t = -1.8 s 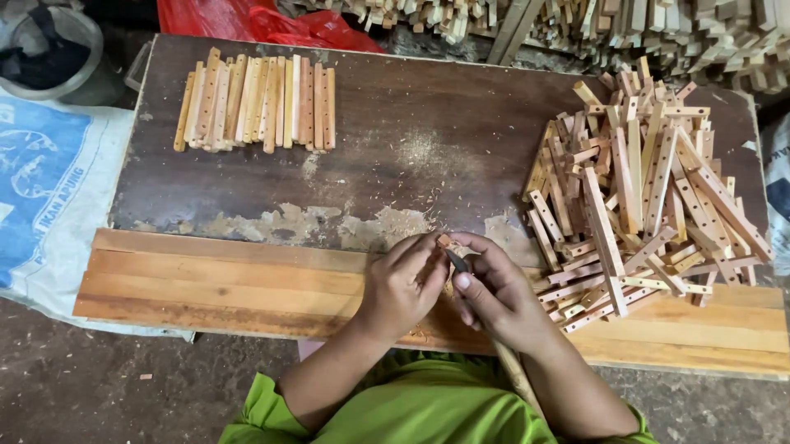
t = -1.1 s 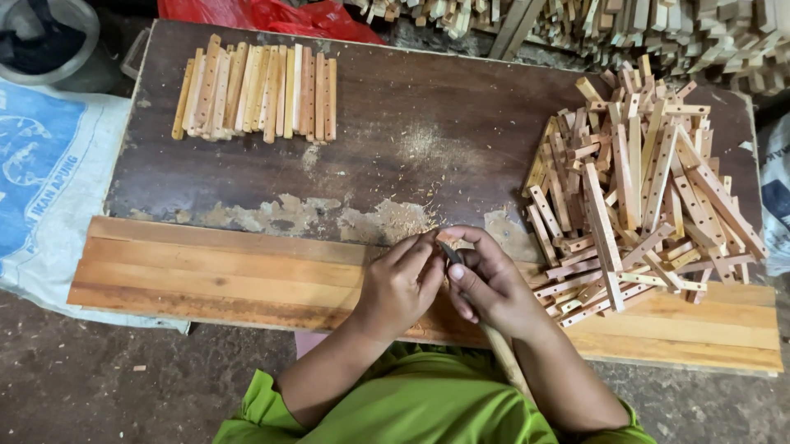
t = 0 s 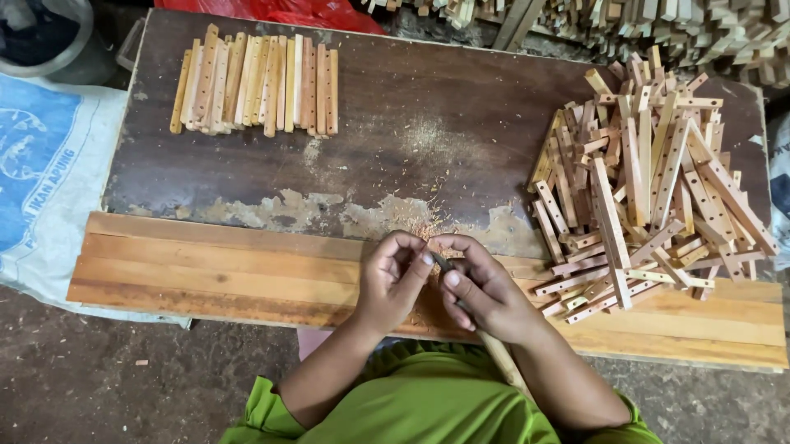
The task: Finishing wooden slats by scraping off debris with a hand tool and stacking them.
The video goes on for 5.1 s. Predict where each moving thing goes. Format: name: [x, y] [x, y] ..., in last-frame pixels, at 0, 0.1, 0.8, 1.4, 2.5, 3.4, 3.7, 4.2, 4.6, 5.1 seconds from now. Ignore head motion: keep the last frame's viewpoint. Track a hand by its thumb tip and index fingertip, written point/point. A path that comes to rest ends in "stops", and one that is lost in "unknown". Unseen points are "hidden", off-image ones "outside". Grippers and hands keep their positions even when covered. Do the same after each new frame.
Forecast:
knife with long wooden handle: [489, 335] [488, 336] [488, 332] [485, 331] [484, 324] [490, 317] [487, 310] [506, 311] [526, 302] [516, 325]
pinkish wooden slat with holes: [423, 255] [423, 256] [422, 254] [426, 252] [425, 245] [424, 249] [425, 259] [443, 258] stops
left hand: [429, 257]/[428, 255] [428, 259]/[428, 258] [429, 261]/[426, 261] [427, 254]/[428, 254] [417, 242]/[429, 242] [426, 245]/[430, 243] [417, 255]/[431, 261] [393, 236]/[388, 214] [409, 279]/[418, 262] [456, 271]/[455, 249]
right hand: [453, 276]/[435, 244] [452, 277]/[435, 246] [452, 270]/[431, 243] [450, 275]/[434, 242] [448, 268]/[434, 234] [460, 258]/[442, 226] [455, 252]/[439, 226] [471, 251]/[463, 219] [493, 243]/[494, 206] [493, 256]/[476, 228]

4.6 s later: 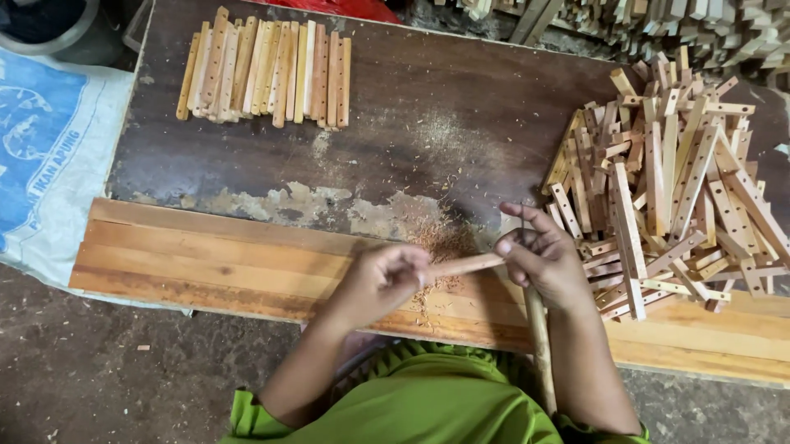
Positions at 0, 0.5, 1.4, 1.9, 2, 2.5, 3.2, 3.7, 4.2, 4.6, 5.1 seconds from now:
knife with long wooden handle: [535, 308] [525, 333] [513, 329] [512, 323] [505, 330] [508, 324] [498, 329] [510, 313] [486, 329] stops
pinkish wooden slat with holes: [454, 268] [459, 263] [454, 250] [455, 248] [452, 244] [442, 238] [438, 249] [434, 257] [431, 250] stops
left hand: [416, 281]/[425, 264] [465, 276]/[465, 252] [454, 259]/[455, 245] [454, 257]/[454, 241] [446, 251]/[448, 235] [440, 247]/[449, 232] [441, 251]/[436, 248] [429, 257]/[435, 262] [430, 247]/[433, 248] [429, 249]/[429, 254] [422, 245]/[427, 245]
right hand: [503, 247]/[505, 208] [503, 260]/[487, 231] [483, 264]/[473, 232] [482, 255]/[472, 228] [473, 271]/[462, 235] [479, 262]/[467, 226] [460, 271]/[447, 241] [486, 243]/[472, 219] [449, 274]/[435, 237] [450, 270]/[431, 242] [453, 274]/[437, 235]

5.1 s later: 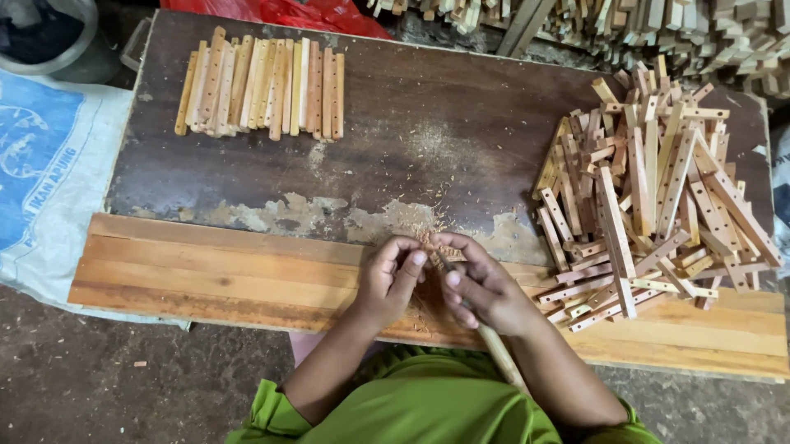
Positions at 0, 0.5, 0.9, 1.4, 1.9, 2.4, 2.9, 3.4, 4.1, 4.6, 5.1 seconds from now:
knife with long wooden handle: [488, 333] [492, 325] [492, 319] [437, 205] [382, 153] [611, 316] [590, 331] [606, 336] [491, 344] stops
pinkish wooden slat with holes: [426, 255] [424, 265] [426, 261] [361, 160] [315, 73] [315, 89] stops
pale wooden slat with holes: [557, 216] [557, 216] [557, 216] [557, 216] [557, 216] [557, 216] [553, 195] [528, 180] [432, 250] [437, 251] [439, 251]
left hand: [419, 251]/[424, 251] [419, 258]/[428, 265] [423, 257]/[432, 251] [359, 200]/[358, 189] [320, 103]/[306, 108] [566, 213]/[549, 218] [552, 179]/[536, 174] [528, 164]/[519, 156] [430, 257]/[432, 246] stops
right hand: [450, 278]/[434, 240] [462, 264]/[447, 238] [457, 261]/[445, 226] [372, 123]/[374, 86] [325, 64]/[340, 38] [605, 235]/[622, 176] [574, 251]/[586, 199] [633, 250]/[627, 211] [450, 276]/[438, 241] stops

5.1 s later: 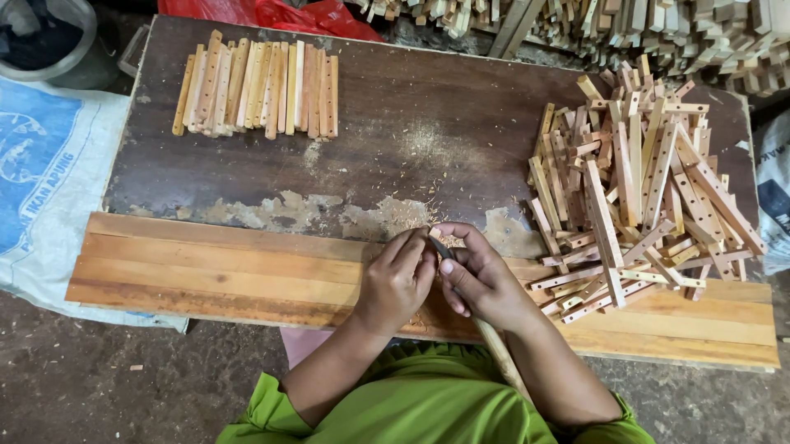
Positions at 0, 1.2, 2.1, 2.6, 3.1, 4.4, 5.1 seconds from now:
pale wooden slat with holes: [432, 239] [432, 244] [423, 251] stops
left hand: [429, 247]/[430, 235] [430, 249]/[433, 233] [426, 250]/[424, 250] [420, 252]/[422, 251] [423, 256]/[420, 254] stops
right hand: [445, 264]/[435, 233] [460, 248]/[447, 222] [448, 267]/[430, 240] [447, 261]/[426, 233] [453, 262]/[432, 235] [444, 269]/[422, 239] [441, 271]/[422, 245]

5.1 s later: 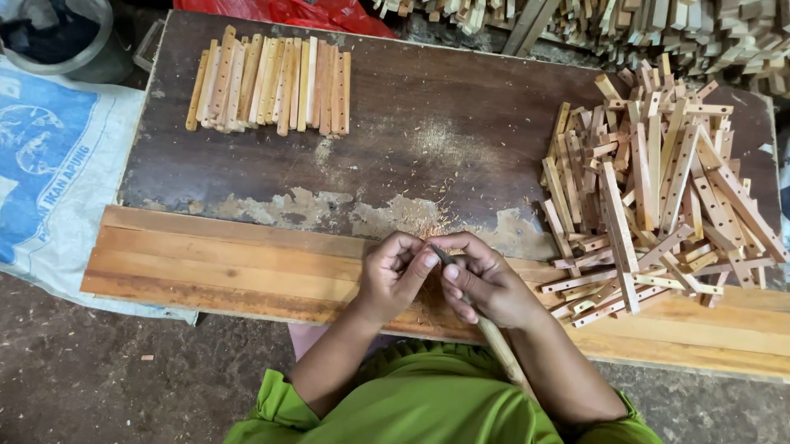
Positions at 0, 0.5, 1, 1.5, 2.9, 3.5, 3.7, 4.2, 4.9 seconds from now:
knife with long wooden handle: [488, 326] [496, 316] [509, 315] [523, 323] [501, 327] [494, 337] [496, 338] [500, 323] [493, 334]
pale wooden slat with holes: [427, 250] [433, 261] [424, 259] [437, 319] [444, 248] [436, 256] [434, 257] [442, 260] [430, 257]
left hand: [430, 250]/[427, 255] [434, 261]/[435, 268] [377, 249]/[381, 236] [422, 320]/[442, 310] [443, 256]/[449, 233] [438, 258]/[437, 254] [438, 261]/[432, 257] [440, 264]/[440, 260] [431, 253]/[437, 258]
right hand: [450, 270]/[431, 243] [464, 251]/[449, 225] [471, 260]/[465, 232] [473, 282]/[471, 226] [468, 265]/[452, 238] [458, 281]/[441, 245] [459, 279]/[442, 250] [468, 260]/[453, 234] [455, 274]/[438, 247]

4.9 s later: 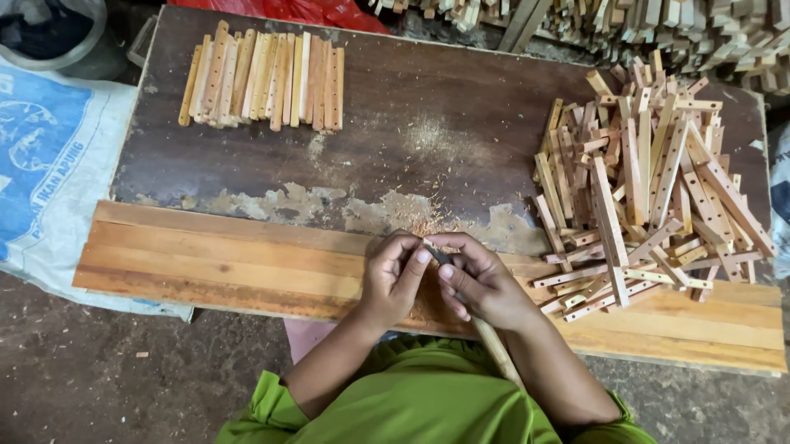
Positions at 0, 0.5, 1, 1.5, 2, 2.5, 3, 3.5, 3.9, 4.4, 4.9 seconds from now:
knife with long wooden handle: [484, 328] [492, 322] [481, 328] [479, 328] [478, 316] [451, 272] [442, 268] [455, 268] [567, 288] [561, 307] [517, 309]
pale wooden slat with holes: [421, 252] [426, 252] [421, 254] [410, 284] [410, 288] [253, 103] [262, 72] stops
yellowish wooden slat: [551, 190] [551, 190] [551, 190] [551, 190] [551, 190] [551, 190] [551, 190] [551, 190] [551, 190] [522, 158] [438, 209]
left hand: [422, 248]/[429, 253] [417, 249]/[426, 251] [413, 246]/[425, 251] [409, 244]/[415, 242] [420, 253]/[418, 243] [256, 124]/[251, 115] [201, 77]/[149, 61] [182, 99]/[153, 100] [526, 180]/[514, 169] [515, 134]/[500, 129] [450, 212]/[445, 195]
right hand: [446, 269]/[429, 243] [463, 263]/[451, 228] [442, 271]/[427, 244] [441, 272]/[428, 234] [437, 252]/[429, 230] [400, 190]/[387, 169] [397, 207]/[381, 196] [413, 202]/[402, 185] [589, 201]/[582, 164] [556, 224]/[546, 188] [493, 235]/[481, 201]

